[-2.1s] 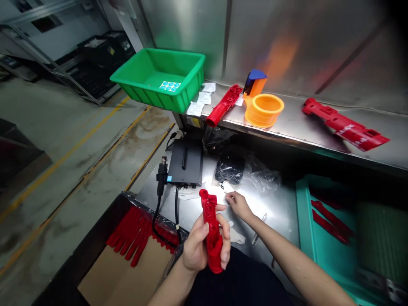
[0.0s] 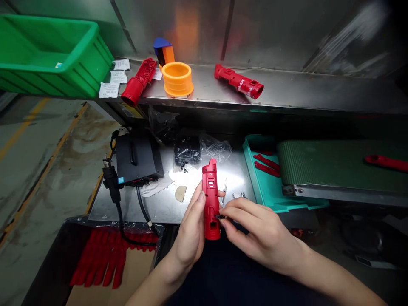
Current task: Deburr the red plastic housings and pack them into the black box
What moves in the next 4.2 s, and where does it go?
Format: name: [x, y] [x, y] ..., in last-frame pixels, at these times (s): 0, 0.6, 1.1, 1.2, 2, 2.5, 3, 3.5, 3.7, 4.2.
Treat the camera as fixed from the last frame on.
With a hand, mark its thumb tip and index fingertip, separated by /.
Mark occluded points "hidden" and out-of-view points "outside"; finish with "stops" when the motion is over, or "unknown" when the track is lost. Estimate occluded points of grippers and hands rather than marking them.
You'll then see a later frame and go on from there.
red plastic housing: [211, 201] [213, 200] [211, 198] [208, 196] [200, 187] [203, 187] [202, 185] [180, 188] [189, 187] [189, 188]
small black clip: [219, 217] [215, 219] [212, 217] [212, 216] [217, 207] [203, 204] [192, 203] [184, 201] [192, 200] [192, 202]
small cutting pliers: [249, 201] [249, 201] [249, 201] [249, 201] [249, 201] [249, 201] [249, 201] [249, 201] [249, 201] [241, 201]
left hand: [203, 191]/[217, 185] [203, 193]/[216, 183] [202, 193]/[209, 178] [203, 193]/[207, 177] [212, 205]/[199, 175] [213, 206]/[203, 179] [210, 202]/[199, 175] [177, 183]/[180, 176] [180, 181]/[188, 175] [196, 185]/[190, 172]
right hand: [227, 222]/[217, 218] [224, 223]/[213, 221] [221, 222]/[211, 220] [220, 220]/[211, 211] [224, 212]/[216, 203] [215, 206]/[216, 194] [213, 200]/[216, 190] [220, 191]/[223, 189] [222, 190]/[225, 187] [237, 193]/[240, 189]

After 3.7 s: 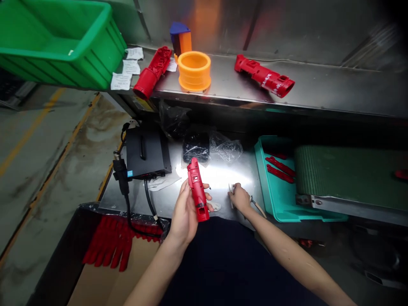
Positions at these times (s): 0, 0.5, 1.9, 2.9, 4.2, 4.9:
red plastic housing: [198, 190] [199, 192] [210, 210] [209, 210] [220, 239] [219, 258]
small black clip: [201, 205] [202, 208] [212, 234] [212, 231] [216, 257] [218, 264]
small cutting pliers: [256, 206] [248, 205] [229, 229] [223, 225] [236, 252] [235, 252]
left hand: [189, 184]/[198, 177] [207, 190]/[201, 174] [206, 198]/[210, 184] [207, 196]/[213, 194] [222, 208]/[241, 213] [222, 208]/[246, 239]
right hand: [229, 191]/[233, 188] [244, 195]/[248, 192] [243, 227]/[240, 223] [235, 218]/[228, 214] [236, 243]/[237, 220] [236, 235]/[233, 220]

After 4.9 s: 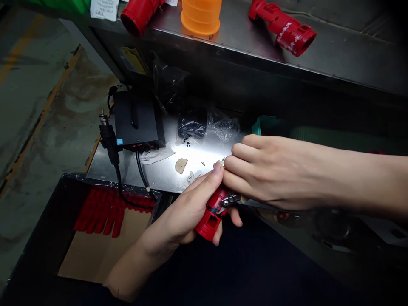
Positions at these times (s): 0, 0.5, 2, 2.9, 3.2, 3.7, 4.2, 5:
red plastic housing: [215, 206] [215, 206] [213, 205] [213, 204] [213, 206] [206, 179] [196, 170] [179, 169]
small black clip: [214, 211] [212, 211] [208, 210] [210, 209] [209, 211] [203, 200] [200, 196] hidden
small cutting pliers: [232, 199] [230, 198] [227, 198] [225, 198] [225, 199] [236, 184] [226, 191] [267, 157]
left hand: [222, 160]/[241, 192] [222, 162]/[233, 188] [221, 164]/[232, 190] [222, 161]/[229, 187] [220, 163]/[230, 186] [194, 157]/[220, 178] [187, 157]/[209, 162] [186, 162]/[186, 161]
right hand: [234, 184]/[230, 176] [232, 179]/[225, 173] [230, 181]/[225, 176] [232, 173]/[228, 182] [231, 174]/[226, 177] [240, 168]/[244, 172] [253, 184]/[242, 182] [231, 176]/[235, 172]

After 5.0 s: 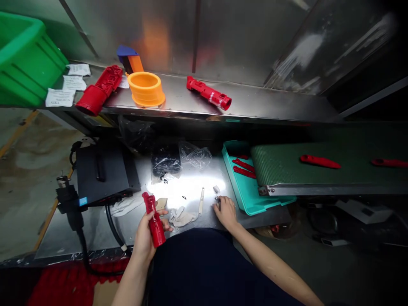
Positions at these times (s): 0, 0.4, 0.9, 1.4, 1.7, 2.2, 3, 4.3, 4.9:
red plastic housing: [154, 219] [165, 217] [168, 219] [185, 237] [190, 244] stops
small cutting pliers: [218, 201] [204, 210] stops
white utility knife: [201, 201] [199, 205] [235, 193] [242, 226] [250, 266] [249, 266] [248, 266] [251, 266] [254, 269]
left hand: [160, 210]/[161, 207] [165, 204]/[172, 206] [191, 221]/[182, 206] [215, 248]/[202, 212] [221, 261]/[212, 227] [224, 263]/[213, 227] [221, 273]/[213, 225] [222, 272]/[214, 225] [222, 268]/[212, 224]
right hand: [214, 206]/[218, 199] [198, 197]/[201, 193] [222, 185]/[211, 171] unknown

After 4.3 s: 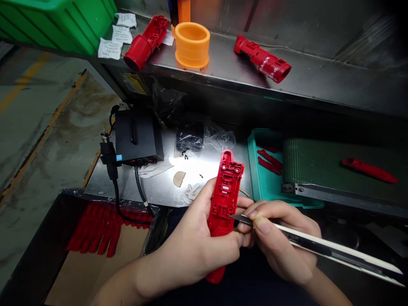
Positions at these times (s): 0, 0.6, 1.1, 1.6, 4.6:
red plastic housing: [224, 211] [223, 211] [221, 209] [220, 209] [210, 192]
white utility knife: [319, 246] [322, 249] [316, 243] [313, 238] [247, 236]
left hand: [253, 243]/[247, 200] [254, 240]/[244, 198] [249, 236]/[243, 197] [250, 235]/[240, 194] [229, 212]/[211, 186]
right hand: [254, 223]/[251, 223] [254, 225]/[251, 223] [254, 220]/[250, 218] [254, 216]/[250, 217] [224, 211]/[225, 215]

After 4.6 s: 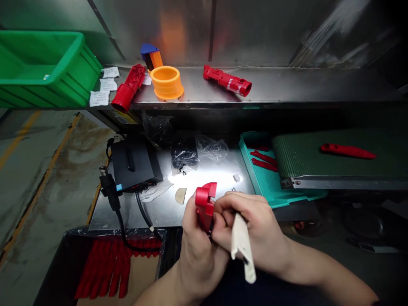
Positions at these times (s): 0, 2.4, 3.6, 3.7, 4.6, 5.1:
red plastic housing: [205, 207] [177, 236] [171, 260] [167, 261] [165, 259] [162, 258]
white utility knife: [242, 242] [288, 259] [282, 257] [281, 257] [280, 253] [280, 253]
left hand: [226, 222]/[206, 200] [234, 230]/[215, 217] [228, 225]/[193, 204] [229, 229]/[191, 206] [237, 232]/[194, 213] [232, 232]/[190, 212]
right hand: [218, 222]/[219, 226] [236, 245]/[234, 246] unknown

